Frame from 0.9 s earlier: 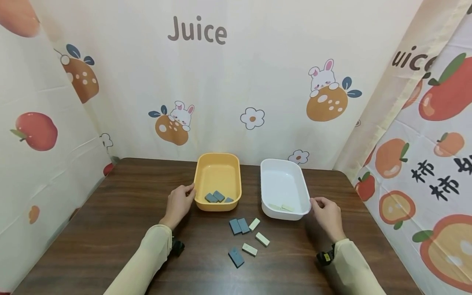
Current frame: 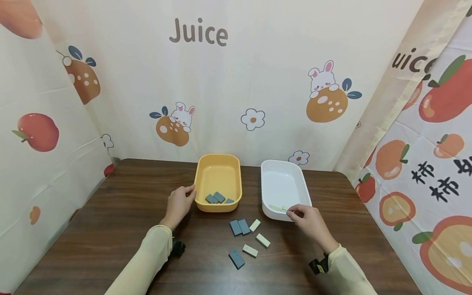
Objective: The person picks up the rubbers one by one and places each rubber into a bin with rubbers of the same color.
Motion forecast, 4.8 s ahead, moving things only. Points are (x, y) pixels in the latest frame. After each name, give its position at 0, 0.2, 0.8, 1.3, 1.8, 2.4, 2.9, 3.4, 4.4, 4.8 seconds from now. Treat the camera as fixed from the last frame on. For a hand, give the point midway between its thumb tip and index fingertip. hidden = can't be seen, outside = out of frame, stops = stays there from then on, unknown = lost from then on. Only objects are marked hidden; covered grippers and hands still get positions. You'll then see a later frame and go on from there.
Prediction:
pale green rubber: (263, 240) (263, 240) (263, 240) (263, 240) (262, 240) (261, 240) (262, 241) (263, 238) (267, 224) (269, 216)
right hand: (289, 215) (283, 220) (271, 232) (264, 241) (262, 245) (258, 244) (260, 244) (262, 242) (266, 226) (269, 218)

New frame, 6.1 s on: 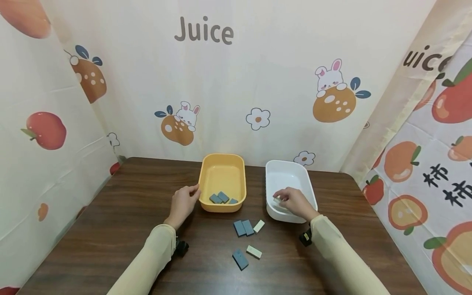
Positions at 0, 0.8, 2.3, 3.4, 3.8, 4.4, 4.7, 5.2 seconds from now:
left hand: (199, 188) (199, 188) (198, 188) (198, 188) (199, 188) (204, 188) (210, 189) (222, 197)
right hand: (278, 202) (276, 203) (304, 193) (316, 204) stops

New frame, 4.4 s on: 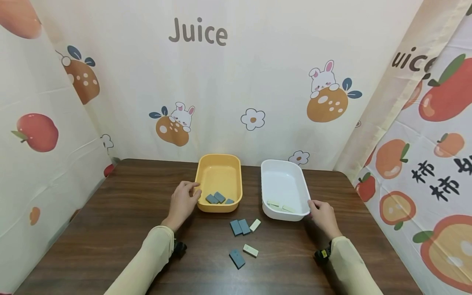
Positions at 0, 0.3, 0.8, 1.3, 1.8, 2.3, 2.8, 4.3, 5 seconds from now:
left hand: (200, 189) (206, 189) (218, 197) (229, 209) (236, 220) (239, 228) (238, 229) (235, 231) (236, 224)

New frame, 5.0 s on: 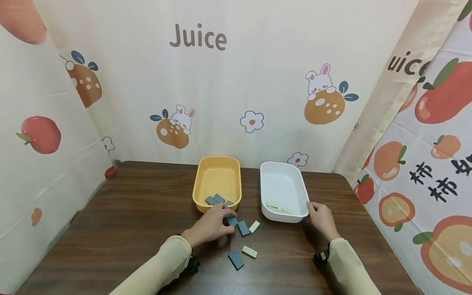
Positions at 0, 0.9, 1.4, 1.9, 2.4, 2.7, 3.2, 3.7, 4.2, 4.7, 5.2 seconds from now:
blue-gray rubber: (232, 221) (225, 203) (217, 197) (217, 193) (215, 191) (215, 188) (216, 189) (215, 190) hidden hidden hidden
left hand: (235, 225) (227, 206) (220, 197) (220, 193) (218, 191) (216, 190) (215, 191) (213, 193) (215, 188) stops

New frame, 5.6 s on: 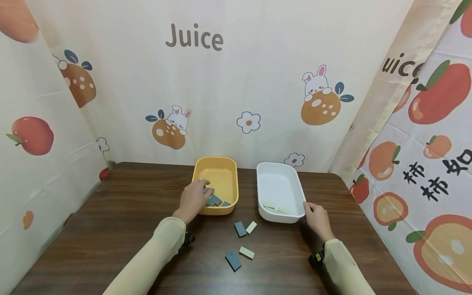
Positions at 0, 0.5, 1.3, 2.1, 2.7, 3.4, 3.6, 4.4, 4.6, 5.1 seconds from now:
left hand: (211, 187) (205, 188) (194, 189) (192, 191) stops
right hand: (306, 206) (305, 206) (305, 206) (305, 206) (306, 209) (307, 202) (305, 202) (280, 212) (274, 215) (260, 226)

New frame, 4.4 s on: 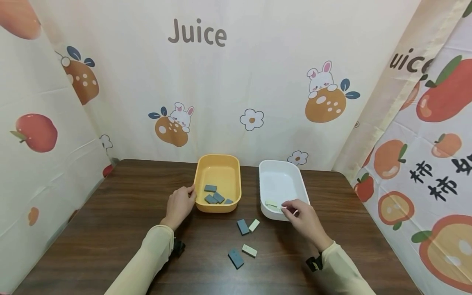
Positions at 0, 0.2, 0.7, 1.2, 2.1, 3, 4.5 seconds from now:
pale green rubber: (254, 225) (254, 225) (254, 225) (254, 225) (253, 227) (255, 232) (263, 214)
right hand: (284, 210) (277, 213) (263, 225) (255, 231) (251, 231) (253, 236) (258, 218)

